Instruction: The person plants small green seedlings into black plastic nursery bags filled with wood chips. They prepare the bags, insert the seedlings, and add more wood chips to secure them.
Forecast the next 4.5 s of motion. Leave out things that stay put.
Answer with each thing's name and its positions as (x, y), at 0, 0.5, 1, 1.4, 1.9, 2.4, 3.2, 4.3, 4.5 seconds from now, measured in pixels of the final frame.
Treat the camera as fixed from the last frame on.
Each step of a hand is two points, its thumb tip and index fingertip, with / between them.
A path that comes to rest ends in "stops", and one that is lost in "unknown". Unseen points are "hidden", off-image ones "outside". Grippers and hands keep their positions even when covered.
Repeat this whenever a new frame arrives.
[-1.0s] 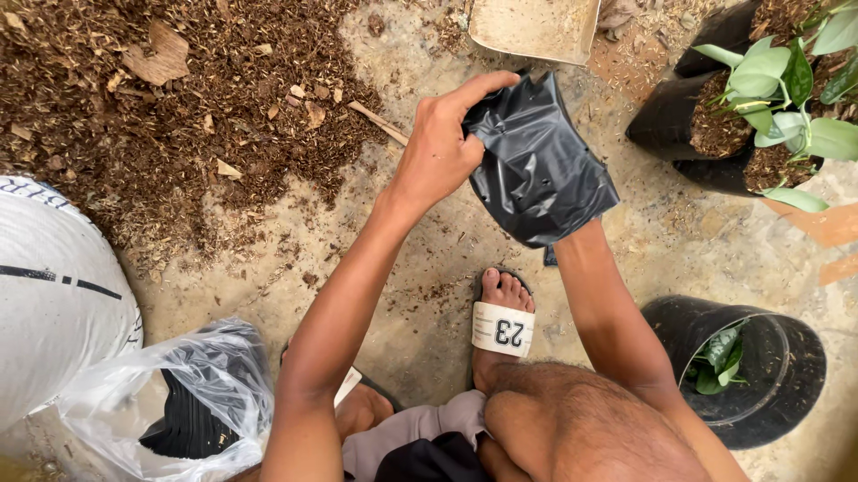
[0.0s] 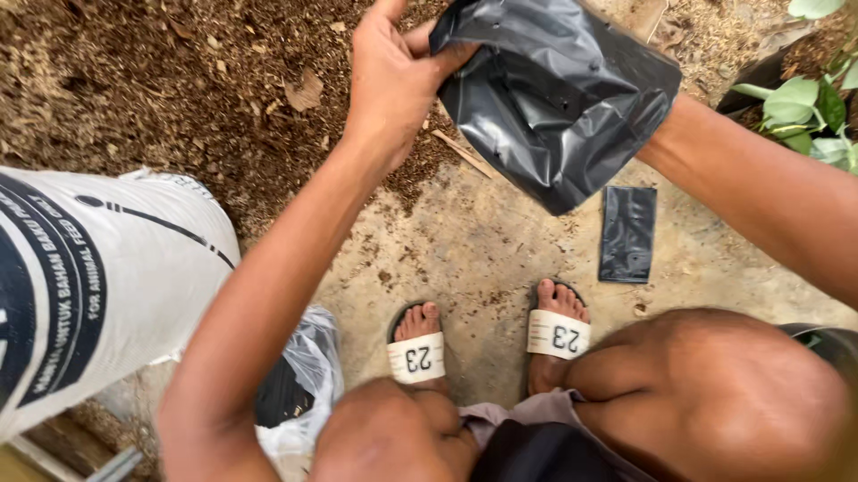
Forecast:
black plastic nursery bag: (552, 96) (493, 150) (501, 177) (515, 177) (536, 195) (523, 208) (518, 196) (509, 201) (516, 198)
left hand: (471, 39)/outside (426, 124)/(432, 86) (433, 154)/(444, 128) (455, 169)/(469, 119) (461, 184)/(487, 129) (467, 192)/(500, 147) (460, 181)/(480, 135) (453, 176)/(468, 155) (452, 191)/(474, 154)
right hand: (509, 66)/(499, 45) (496, 182)/(491, 167) (542, 153)/(510, 155) (504, 157)/(475, 161) (522, 182)/(493, 183) (515, 204)/(486, 204) (498, 192)/(479, 191) (495, 183)/(477, 175) (499, 182)/(482, 173)

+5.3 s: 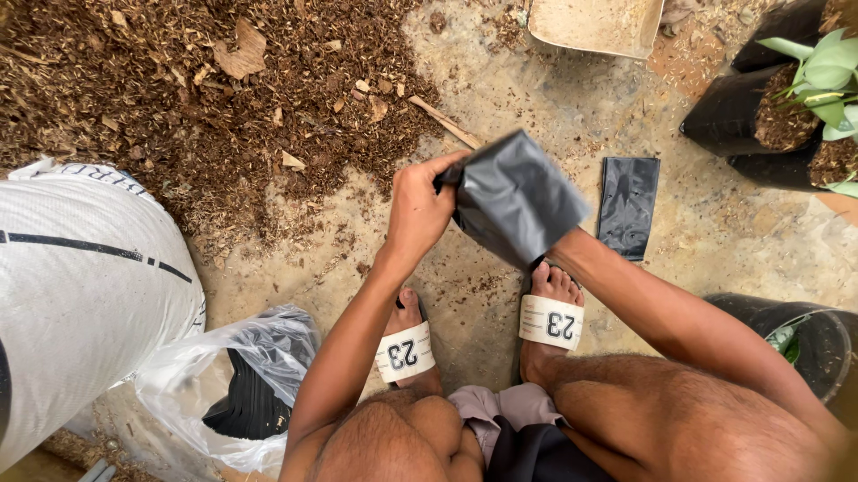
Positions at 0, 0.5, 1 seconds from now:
black plastic nursery bag: (516, 198) (480, 181) (505, 199)
left hand: (448, 179)/(471, 147) (413, 171)/(425, 138) (441, 167)/(457, 144)

